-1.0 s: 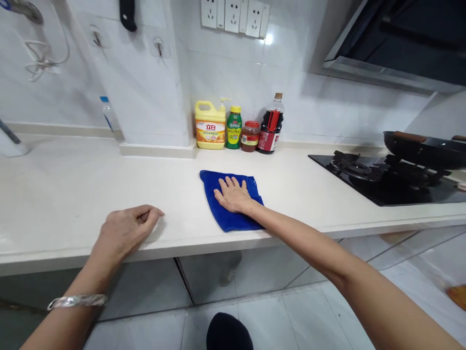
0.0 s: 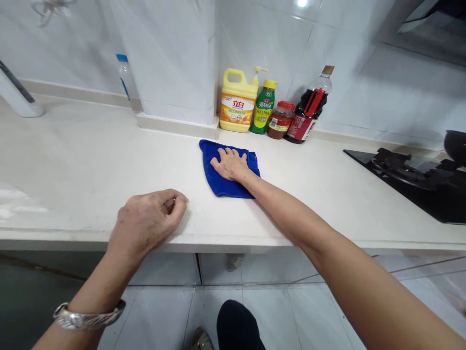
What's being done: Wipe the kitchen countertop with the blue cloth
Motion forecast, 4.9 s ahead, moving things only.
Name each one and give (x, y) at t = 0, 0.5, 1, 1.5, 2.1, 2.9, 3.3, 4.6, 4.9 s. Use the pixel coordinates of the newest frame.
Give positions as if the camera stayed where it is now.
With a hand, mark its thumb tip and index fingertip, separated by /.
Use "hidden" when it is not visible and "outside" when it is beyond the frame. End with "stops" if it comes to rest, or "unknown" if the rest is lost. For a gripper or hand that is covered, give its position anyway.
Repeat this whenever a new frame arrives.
blue cloth: (230, 169) (232, 170) (246, 190) (246, 187) (227, 171) (243, 193) (275, 199) (248, 166) (226, 167)
left hand: (180, 200)/(181, 204) (156, 209)/(164, 204) (156, 210)/(165, 203) (156, 210)/(164, 204) stops
right hand: (212, 158)/(218, 154) (215, 160)/(220, 153) (228, 180)/(230, 168) (226, 176)/(228, 164) (211, 161)/(215, 153) (225, 186)/(222, 171) (264, 200)/(248, 183) (236, 156)/(239, 154) (212, 160)/(215, 154)

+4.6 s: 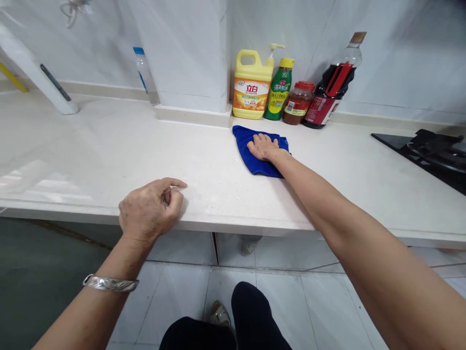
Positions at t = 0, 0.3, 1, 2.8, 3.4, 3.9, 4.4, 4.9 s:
blue cloth: (261, 152) (238, 153) (232, 177) (187, 163) (193, 187) (203, 176) (205, 181) (206, 183)
left hand: (172, 192)/(178, 186) (172, 193)/(180, 187) (176, 187)/(177, 173) (196, 162)/(186, 153) (219, 189)/(201, 166) (218, 168)/(210, 155) (236, 174)/(218, 158) (233, 180)/(228, 163)
right hand: (248, 142)/(252, 140) (225, 146)/(227, 141) (216, 177)/(211, 161) (282, 161)/(270, 158) (277, 168)/(264, 158) (278, 160)/(268, 157) (277, 162)/(267, 158) (279, 165)/(266, 159)

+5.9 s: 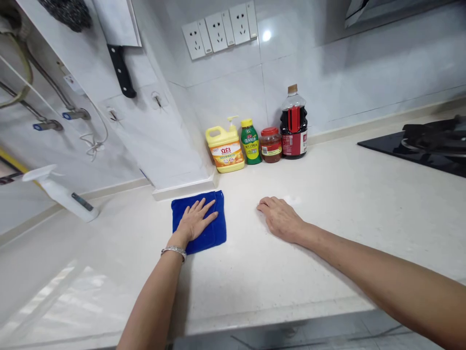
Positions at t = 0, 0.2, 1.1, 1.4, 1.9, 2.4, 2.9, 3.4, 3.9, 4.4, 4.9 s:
blue cloth: (199, 221) (199, 218) (180, 222) (166, 223) (166, 223) (169, 225) (197, 243) (229, 252) (225, 253) (194, 259) (191, 257)
left hand: (217, 213)/(213, 202) (216, 209)/(213, 198) (194, 215)/(196, 205) (180, 215)/(181, 206) (180, 214)/(181, 205) (185, 218)/(183, 206) (217, 236)/(213, 217) (253, 250)/(247, 224) (245, 246)/(234, 225) (188, 270)/(199, 243) (229, 220)/(215, 210)
right hand: (269, 216)/(258, 214) (270, 217)/(258, 214) (272, 217)/(257, 213) (272, 217)/(257, 213) (272, 217)/(257, 212) (270, 217)/(257, 212) (264, 214)/(255, 210) (265, 206)/(255, 204) (269, 209)/(258, 207) (267, 207)/(257, 207) (266, 205)/(257, 205)

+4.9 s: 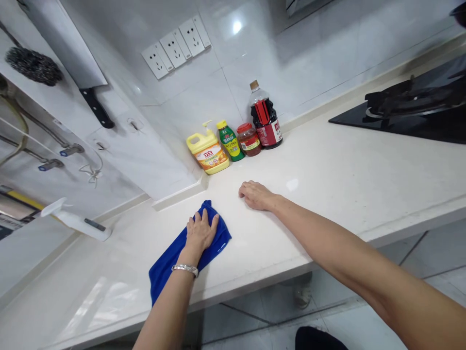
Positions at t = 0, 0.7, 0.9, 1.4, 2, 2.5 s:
blue cloth: (189, 253) (216, 239) (219, 238) (217, 237) (212, 239) (198, 208)
left hand: (217, 216)/(206, 210) (234, 224)/(233, 205) (204, 236)/(202, 223) (179, 236)/(182, 229) (176, 233)/(178, 230) (151, 228)/(155, 219)
right hand: (247, 197)/(241, 198) (243, 192)/(231, 184) (237, 204)/(232, 199) (241, 198)/(239, 200) (237, 199)/(235, 200) (233, 180)/(232, 182)

